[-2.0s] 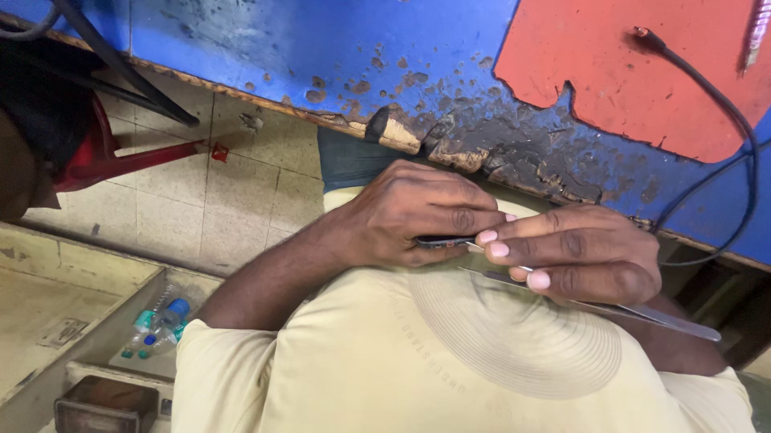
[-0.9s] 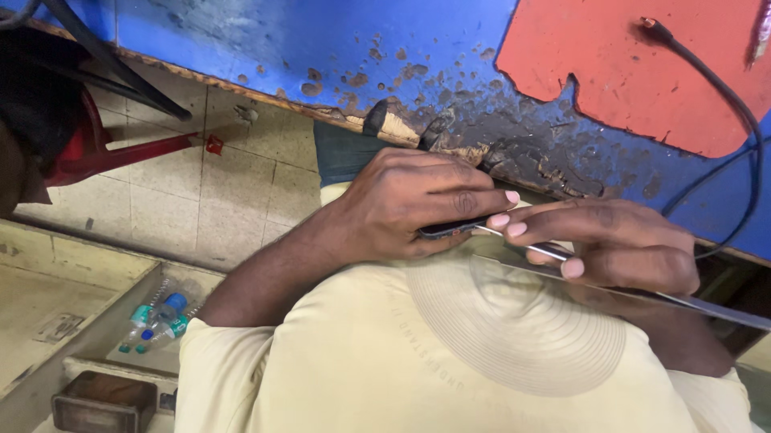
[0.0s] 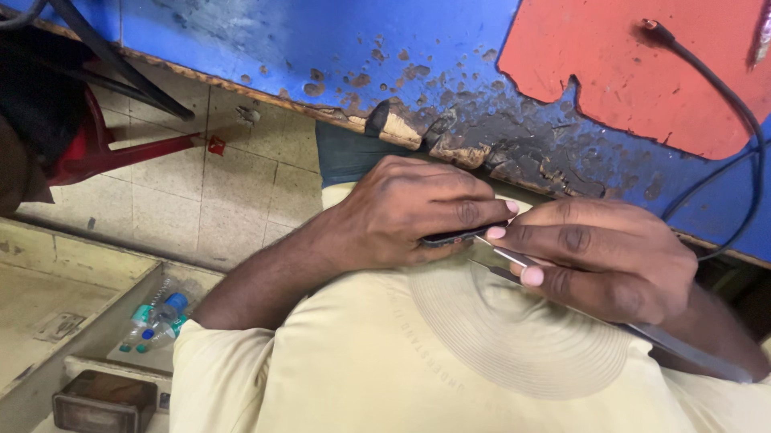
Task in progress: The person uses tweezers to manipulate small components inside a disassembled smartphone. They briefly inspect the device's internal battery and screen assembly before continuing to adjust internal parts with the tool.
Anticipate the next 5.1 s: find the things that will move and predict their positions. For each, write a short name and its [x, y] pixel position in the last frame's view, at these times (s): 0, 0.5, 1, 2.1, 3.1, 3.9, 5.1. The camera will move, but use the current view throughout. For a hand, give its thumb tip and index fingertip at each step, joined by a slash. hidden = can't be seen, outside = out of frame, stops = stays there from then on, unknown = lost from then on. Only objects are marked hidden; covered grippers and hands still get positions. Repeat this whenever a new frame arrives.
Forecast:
metal tweezers: [620, 322] [607, 309] [601, 300] [621, 314] [605, 313] [610, 310] [610, 289]
left hand: [469, 241]/[509, 208] [474, 249]/[500, 220] [474, 251]/[500, 222] [471, 245]/[504, 212] [474, 254]/[507, 225] stops
right hand: [511, 281]/[531, 260] [514, 279]/[529, 262] [521, 283]/[532, 264] [520, 287]/[529, 263] [514, 289]/[525, 271] [535, 292]/[537, 271] [514, 275]/[529, 258]

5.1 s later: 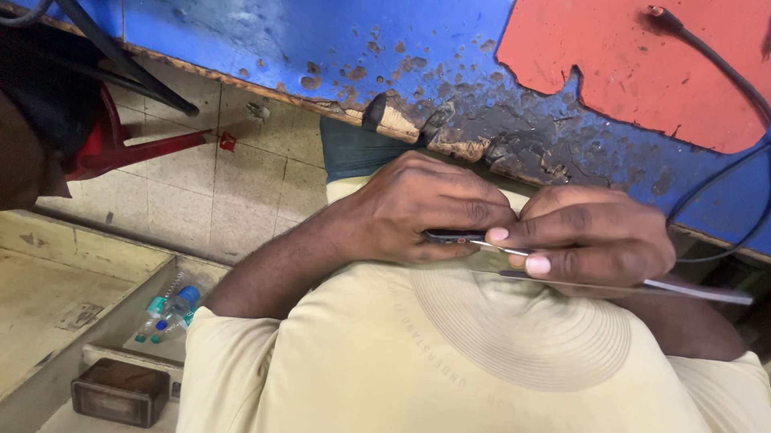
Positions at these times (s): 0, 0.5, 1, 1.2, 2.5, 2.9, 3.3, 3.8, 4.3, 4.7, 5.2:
disassembled smartphone: [455, 236] [457, 234] [455, 233] [455, 231] [457, 225] [455, 222] [458, 227] [447, 177] [451, 170] [447, 189] [468, 213]
metal tweezers: [617, 286] [622, 307] [596, 311] [578, 310] [623, 302] [609, 303] [596, 311] [768, 264] [769, 130] [735, 166] [641, 271]
left hand: [479, 250]/[511, 222] [480, 245]/[515, 218] [479, 246]/[513, 219] [479, 246]/[511, 220] [475, 235]/[508, 205] [478, 232]/[506, 198] [482, 232]/[502, 201] [471, 218]/[516, 144] [421, 210]/[491, 61] [477, 211]/[450, 183] [493, 219]/[514, 183]
right hand: [520, 272]/[534, 254] [513, 270]/[525, 254] [506, 273]/[519, 266] [504, 273]/[514, 272] [520, 276]/[525, 244] [503, 253]/[521, 245] [510, 269]/[519, 254] [759, 269]/outside [699, 130]/[714, 138] [644, 174]/[661, 160] [530, 258]/[561, 239]

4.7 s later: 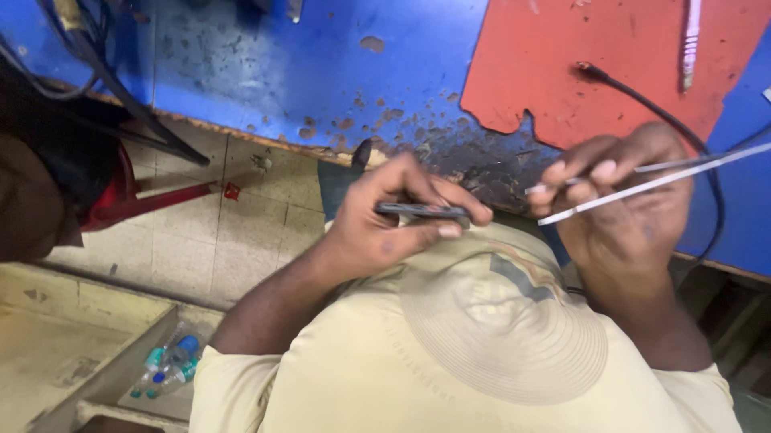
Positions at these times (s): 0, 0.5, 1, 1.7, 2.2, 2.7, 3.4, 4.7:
disassembled smartphone: [422, 212] [446, 232] [450, 235] [441, 250] stops
metal tweezers: [663, 178] [589, 274] [577, 281] [571, 296] [571, 283] [579, 268] [578, 297] [573, 309]
left hand: [449, 230]/[424, 207] [470, 236]/[483, 203] [472, 242]/[483, 208] [469, 251]/[476, 229] [477, 254]/[479, 231] stops
right hand: [590, 190]/[605, 177] [499, 269]/[520, 250] [494, 267]/[499, 242] [479, 279]/[486, 260] [493, 278]/[494, 260] [494, 275]/[503, 250] [486, 282]/[492, 262] [488, 282]/[495, 263]

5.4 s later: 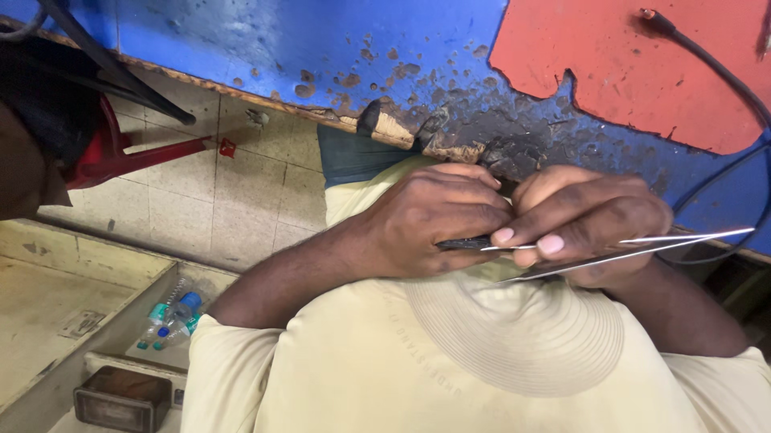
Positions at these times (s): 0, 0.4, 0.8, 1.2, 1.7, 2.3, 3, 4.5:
disassembled smartphone: [464, 243] [467, 241] [461, 243] [459, 244] [467, 238] [473, 202] [558, 315] [495, 19]
metal tweezers: [626, 251] [634, 299] [623, 306] [590, 306] [620, 313] outside outside outside
black charging cable: [753, 102] [753, 102] [753, 102] [753, 102] [753, 102] [753, 102] [753, 102] outside
left hand: [504, 258]/[506, 226] [495, 251]/[512, 221] [502, 254]/[510, 227] [499, 259]/[512, 231] [493, 244]/[513, 214] [549, 341]/[617, 326] outside [608, 83]/[648, 20]
right hand: [533, 275]/[543, 244] [528, 282]/[535, 256] [507, 272]/[528, 263] [508, 275]/[517, 263] [517, 276]/[520, 254] [732, 131]/[745, 125] outside [637, 112]/[672, 96]

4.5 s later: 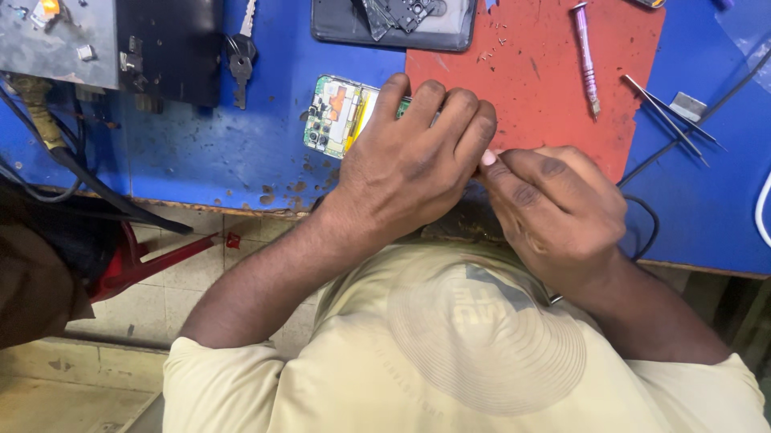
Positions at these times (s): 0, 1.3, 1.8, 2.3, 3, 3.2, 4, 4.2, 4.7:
disassembled smartphone: [379, 124] outside outside outside outside outside outside outside outside
black charging cable: [651, 216] [612, 142] [574, 130] [568, 136] [563, 139] [561, 140] stops
left hand: [472, 147]/[477, 107] outside outside outside outside outside outside [549, 2]/outside [544, 3]/outside
right hand: [487, 167]/[492, 157] outside [584, 3]/outside [580, 13]/outside [573, 18]/outside [571, 19]/outside [566, 31]/outside [558, 35]/[564, 3] [557, 36]/[562, 4]

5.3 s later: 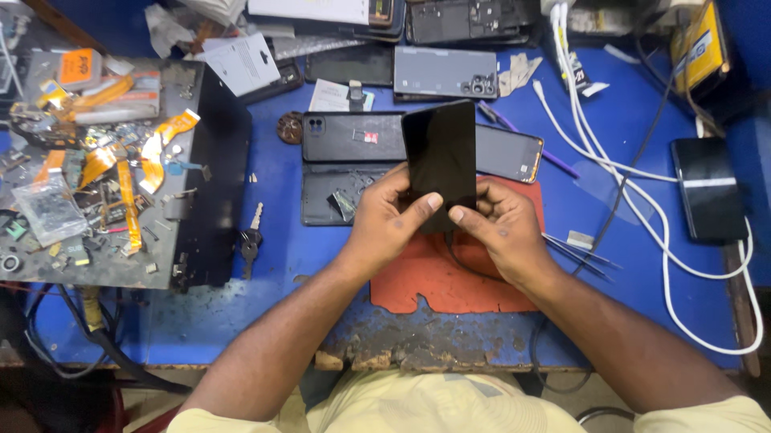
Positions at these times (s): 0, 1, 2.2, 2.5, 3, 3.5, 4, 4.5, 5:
disassembled smartphone: [440, 164] [389, 177] [390, 177] [390, 180] [392, 183] [390, 187] [392, 176] stops
black charging cable: [472, 272] [479, 271] [527, 343] stops
pink screwdriver: hidden [490, 217] [483, 203] stops
left hand: [436, 199]/[441, 179] [405, 182]/[407, 135] [379, 165]/[413, 145] [391, 169]/[416, 149] [380, 186]/[416, 150] [382, 184]/[415, 155] [354, 163]/[411, 140] [348, 161]/[414, 144] [350, 159]/[418, 145]
right hand: [457, 212]/[454, 195] [457, 216]/[466, 207] [430, 255]/[441, 243] [429, 258]/[441, 243] stops

